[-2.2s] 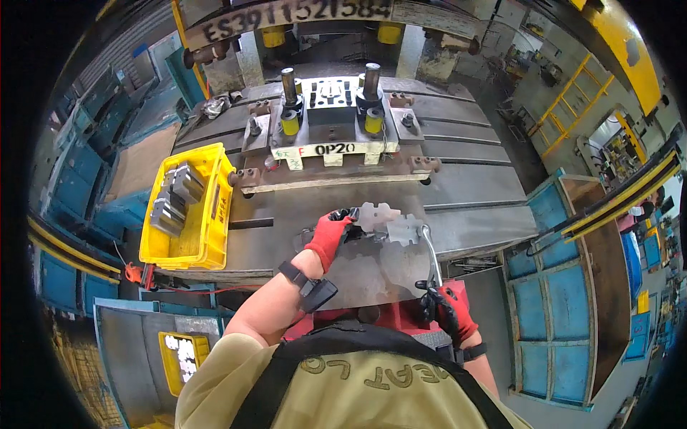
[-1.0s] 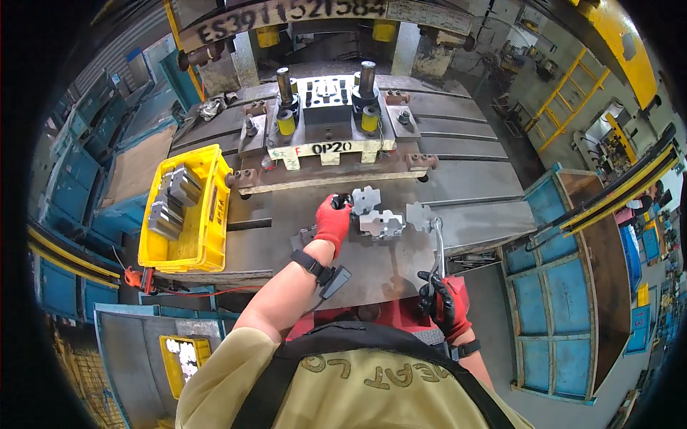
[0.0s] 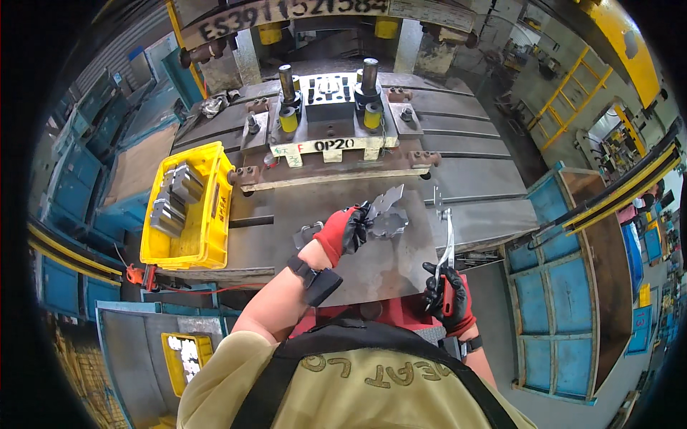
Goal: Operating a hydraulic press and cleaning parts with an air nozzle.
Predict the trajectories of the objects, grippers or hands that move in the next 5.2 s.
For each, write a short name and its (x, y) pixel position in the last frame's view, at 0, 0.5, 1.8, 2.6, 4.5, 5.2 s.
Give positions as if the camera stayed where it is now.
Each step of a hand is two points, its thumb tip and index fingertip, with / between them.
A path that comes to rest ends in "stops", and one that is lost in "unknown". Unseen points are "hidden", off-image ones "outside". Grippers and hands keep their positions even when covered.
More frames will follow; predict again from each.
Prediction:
metal pick-up tool with red handle: (450, 252) (442, 258) (362, 112) (471, 297) (503, 257) (413, 246)
notched steel plate: (436, 201) (424, 213) (332, 93) (328, 86) (328, 86) (317, 97)
notched steel plate: (384, 203) (385, 220) stops
left hand: (375, 208)/(378, 221) (379, 220)/(369, 210) (275, 306)/(273, 307) (303, 315)/(297, 301) (254, 243)/(260, 243) (316, 97)/(302, 98)
right hand: (458, 273)/(437, 269) (440, 281)/(436, 270) (370, 111)/(367, 123) (471, 306)/(468, 308) (498, 269)/(497, 268) (420, 262)/(416, 264)

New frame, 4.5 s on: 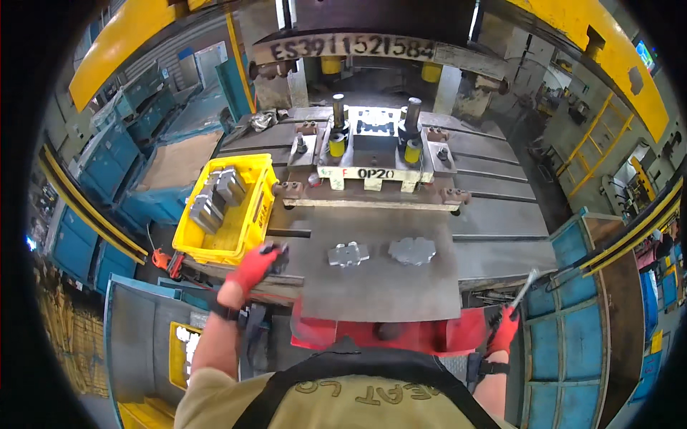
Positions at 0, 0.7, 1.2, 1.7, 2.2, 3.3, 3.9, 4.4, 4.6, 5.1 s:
metal pick-up tool with red handle: (521, 296) (436, 278) (436, 277) (444, 274) (447, 280) (407, 140) (402, 139) (404, 136) (394, 139) (461, 196)
notched steel plate: (376, 119) (362, 127) (367, 115) (352, 240) (352, 251) (351, 243) stops
notched steel plate: (412, 250) (412, 250) (412, 250) (412, 250) (412, 250) (378, 122) (373, 123) (375, 121) stops
left hand: (286, 253)/(291, 255) (361, 128)/(347, 127) (354, 110)/(352, 105) (338, 235)/(340, 233) (350, 272)/(353, 242) (288, 308)/(286, 308) (297, 330)/(296, 332) (297, 329)/(297, 335) (299, 324)/(299, 328) (314, 332)/(316, 328)
right hand: (514, 308)/(514, 307) (440, 294)/(437, 296) (438, 296)/(435, 299) (447, 292)/(440, 290) (450, 301)/(445, 296) (423, 154)/(420, 156) (413, 146)/(412, 159) (409, 149)/(418, 159) (397, 150)/(412, 159) (471, 210)/(467, 220)

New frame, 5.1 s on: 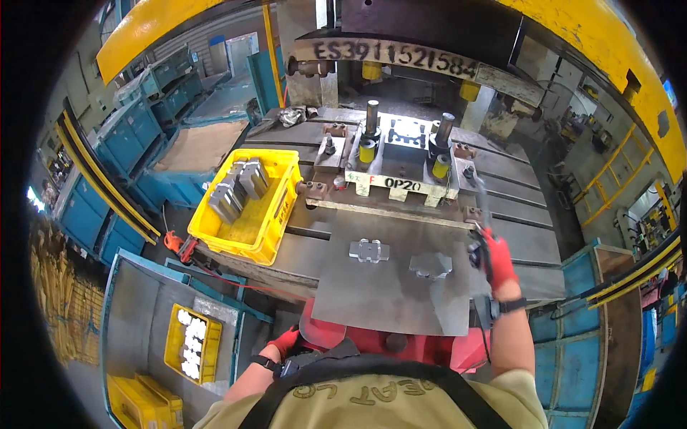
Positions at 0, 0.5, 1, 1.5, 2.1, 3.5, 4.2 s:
metal pick-up tool with red handle: (484, 214) hidden hidden hidden (529, 324) (457, 292) (467, 285)
notched steel plate: (408, 129) (408, 129) (408, 129) (408, 129) (408, 129) (404, 125) (367, 250)
left hand: (318, 330)/(320, 326) (327, 330)/(330, 322) (325, 320)/(331, 315) (327, 319)/(334, 316) (315, 243)/(316, 244) (397, 115)/(387, 116) (350, 253)/(347, 242)
right hand: (492, 230)/(487, 239) (486, 365)/(485, 366) (468, 365)/(473, 357) (472, 355)/(470, 359) (515, 336)/(523, 343) (453, 315)/(447, 310) (466, 300)/(458, 300)

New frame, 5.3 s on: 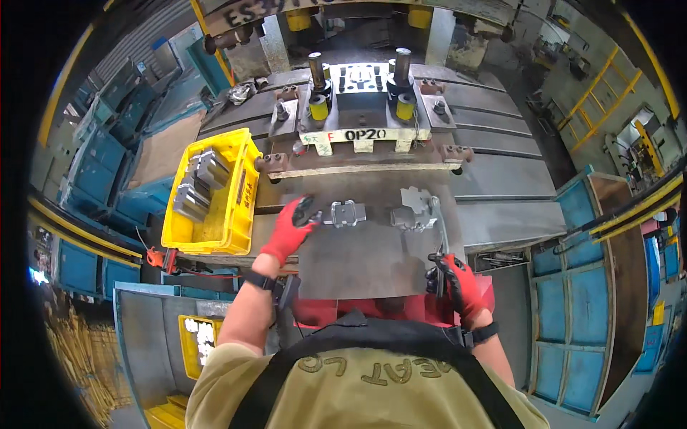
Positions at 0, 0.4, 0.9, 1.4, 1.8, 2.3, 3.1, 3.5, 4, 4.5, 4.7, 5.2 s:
metal pick-up tool with red handle: (444, 241) (424, 144) (391, 103) (383, 96) (486, 165) hidden hidden hidden (483, 228) (446, 238) (445, 238) (440, 251)
notched steel plate: (416, 201) (403, 107) (365, 88) (360, 79) (359, 76) (359, 76) (359, 76) (359, 76) (359, 76) (360, 81) (351, 63) (333, 180)
left hand: (325, 228)/(317, 199) (297, 259)/(292, 245) (294, 304)/(291, 304) (302, 301)/(301, 301) (323, 315)/(326, 309) (327, 316)/(331, 310) (328, 310)/(333, 303) (321, 308)/(326, 302) (308, 162)/(309, 159) (353, 79)/(338, 78) (344, 58)/(341, 59) (309, 182)/(313, 177)
right hand: (454, 260)/(448, 264) (441, 159)/(429, 163) (402, 105)/(396, 112) (393, 101)/(392, 121) (490, 193)/(488, 188) (488, 312)/(486, 314) (474, 313)/(476, 305) (477, 303)/(481, 305) (486, 248)/(481, 250) (446, 262)/(443, 265) (447, 263)/(442, 267) (447, 277)/(446, 279)

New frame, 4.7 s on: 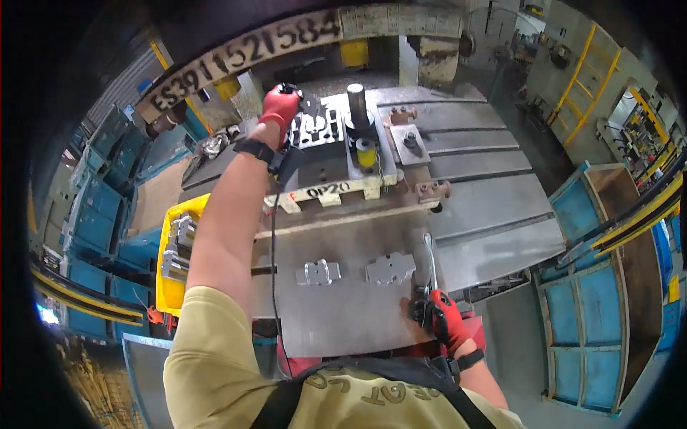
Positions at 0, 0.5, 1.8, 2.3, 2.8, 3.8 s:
metal pick-up tool with red handle: (433, 273) (428, 290) (448, 272) (506, 247) (498, 266) (486, 275)
notched steel plate: (309, 106) (303, 240) (316, 278) stops
left hand: (305, 99)/(303, 99) (287, 236)/(291, 230) (303, 282)/(294, 270) (260, 321)/(249, 316) (197, 299)/(188, 301) (194, 307)/(180, 312)
right hand: (439, 297)/(434, 301) (440, 312)/(440, 314) (458, 281)/(459, 288) (511, 250)/(518, 249) (502, 263)/(520, 246) (387, 309)/(397, 292)

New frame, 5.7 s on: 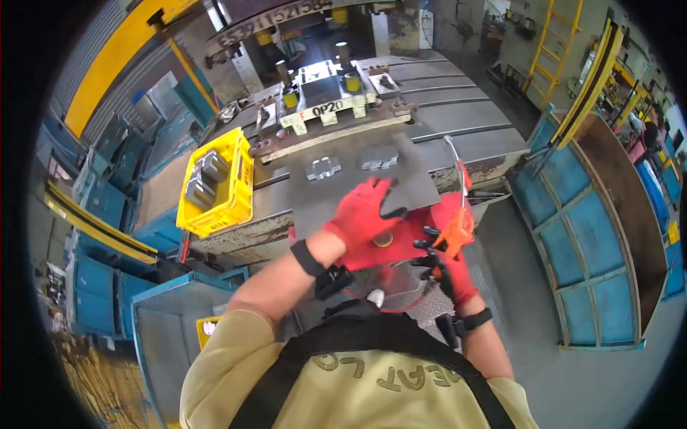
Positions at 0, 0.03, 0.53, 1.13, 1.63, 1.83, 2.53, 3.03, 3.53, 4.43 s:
orange air blow gun: (457, 231) (461, 228) (434, 220) (423, 203) (422, 200) (421, 199) (422, 197) (418, 193) (420, 192) (423, 189)
stack of notched steel plates: (379, 159) (379, 159) (387, 168) (387, 170) (387, 169) (388, 167) (390, 166) (388, 164) stops
left hand: (407, 220)/(402, 186) (401, 213)/(395, 181) (388, 186)/(395, 156) (384, 187)/(394, 162) (382, 186)/(391, 159) (383, 185)/(393, 157) (388, 186)/(394, 158) (385, 182)/(394, 157) (380, 185)/(390, 156) (378, 177)/(387, 159)
right hand: (438, 253)/(438, 236) (448, 251)/(443, 238) (434, 254)/(435, 261) (426, 243)/(428, 250) (425, 239)/(426, 246) (424, 239)/(425, 248) (426, 234)/(426, 242) (421, 232)/(423, 241) stops

